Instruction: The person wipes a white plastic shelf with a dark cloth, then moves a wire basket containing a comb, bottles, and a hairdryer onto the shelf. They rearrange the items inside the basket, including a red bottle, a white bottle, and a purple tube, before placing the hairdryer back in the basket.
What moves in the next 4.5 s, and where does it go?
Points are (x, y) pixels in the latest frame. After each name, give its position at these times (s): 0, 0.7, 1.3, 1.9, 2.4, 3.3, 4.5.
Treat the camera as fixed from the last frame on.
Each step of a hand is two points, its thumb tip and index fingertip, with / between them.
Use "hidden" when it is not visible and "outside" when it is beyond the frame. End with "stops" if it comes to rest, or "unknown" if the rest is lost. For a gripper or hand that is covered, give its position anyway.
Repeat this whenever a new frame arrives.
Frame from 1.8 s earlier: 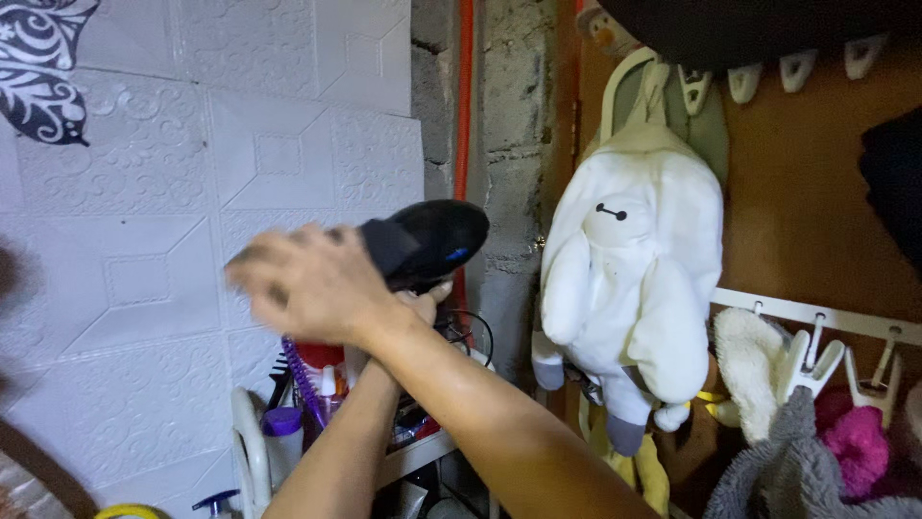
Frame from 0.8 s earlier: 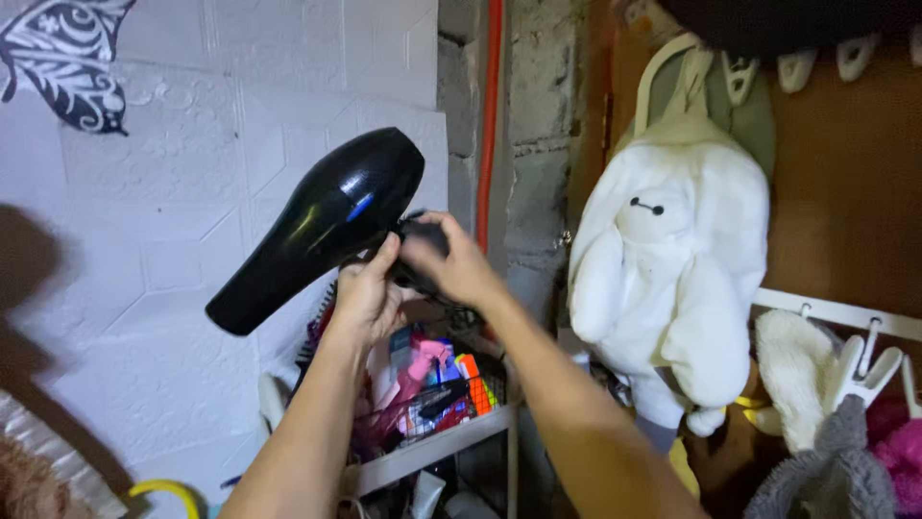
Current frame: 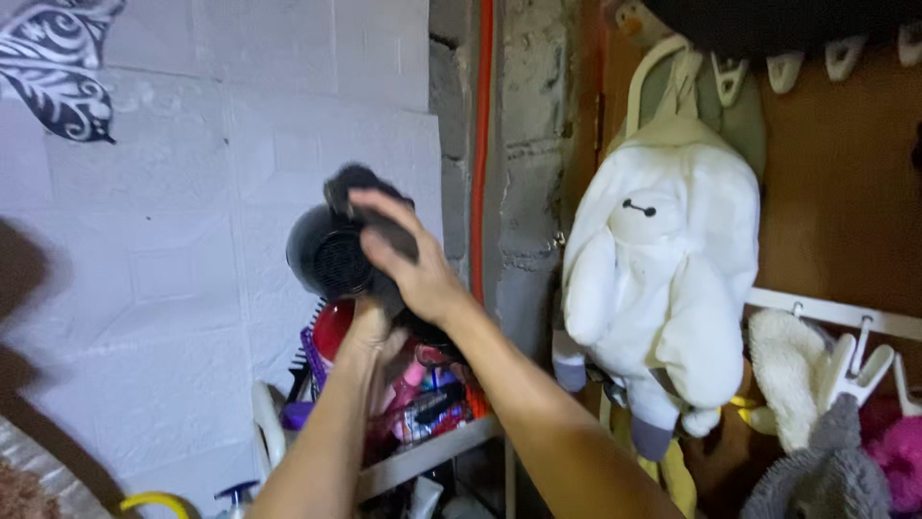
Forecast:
black hair dryer: (334, 252) (350, 258) (302, 198) (355, 189) (420, 167) (432, 191) (430, 249)
dark cloth: (372, 209) (374, 176) (429, 219) (430, 250) (525, 322) (491, 327) (478, 308)
left hand: (393, 271)/(399, 260) (410, 336)/(402, 312) (387, 225)/(382, 210) (407, 216)/(415, 230) (449, 218)/(435, 192) (458, 237)/(447, 222) (451, 296)/(445, 284)
right hand: (378, 242)/(368, 208) (378, 179)/(362, 183) (417, 212)/(419, 189) (425, 229)/(428, 244) (507, 261)/(505, 253) (476, 275)/(476, 282) (453, 275)/(439, 226)

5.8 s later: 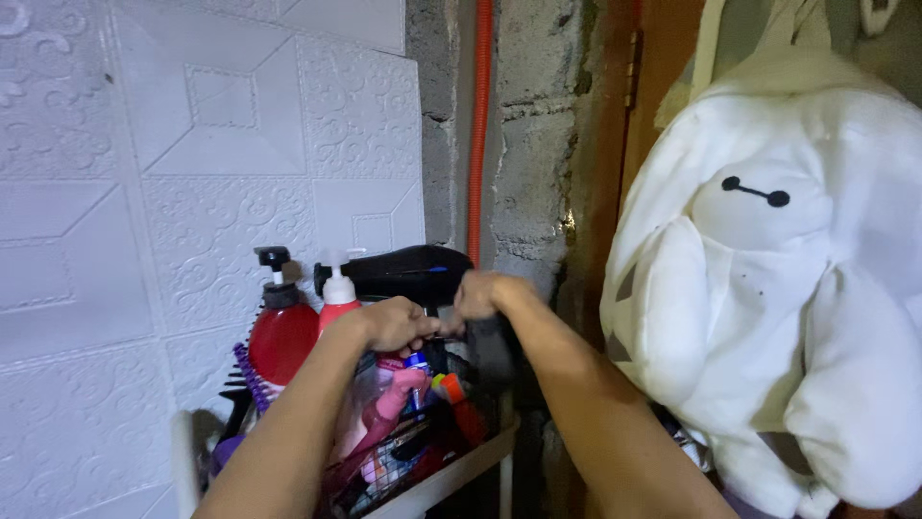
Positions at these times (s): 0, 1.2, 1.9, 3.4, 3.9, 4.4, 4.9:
dark cloth: (490, 353) (451, 417) (399, 409) (423, 461) (414, 441) (415, 433) (413, 433)
blue Nivea tube: (416, 378) (419, 375) (339, 372) (300, 380) (333, 428) (318, 441) (309, 447)
pink spray bottle: (386, 407) (325, 404) (321, 395) (348, 413) (361, 400) (335, 377) (347, 385)
left hand: (443, 330)/(430, 345) (318, 359)/(311, 323) (324, 346)/(319, 322) (289, 353)/(289, 328) (325, 395)/(341, 369) (344, 390)/(306, 331) (324, 433)/(318, 385)
right hand: (460, 323)/(463, 321) (403, 368)/(439, 348) (346, 340)/(347, 325) (371, 409)/(365, 394) (361, 356)/(356, 325) (368, 369)/(353, 327) (351, 340)/(351, 348)

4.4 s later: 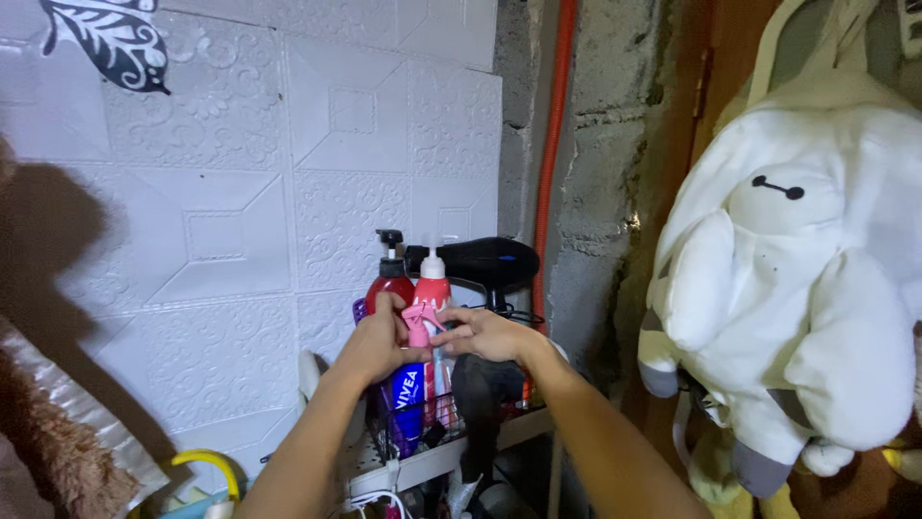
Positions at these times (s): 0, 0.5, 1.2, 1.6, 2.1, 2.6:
dark cloth: (483, 404) (480, 404) (491, 402) (532, 401) (526, 399) (519, 408)
pink spray bottle: (424, 349) (430, 358) (423, 354) (418, 358) (429, 378) hidden
left hand: (431, 358)/(403, 311) (413, 392)/(407, 356) (432, 336)/(422, 305) (422, 327)/(423, 304) (430, 352)/(435, 321) (427, 359)/(429, 328)
right hand: (448, 346)/(436, 313) (435, 322)/(433, 330) (461, 343)/(454, 331) (488, 358)/(474, 345) (487, 365)/(474, 355) (485, 386)/(473, 379)

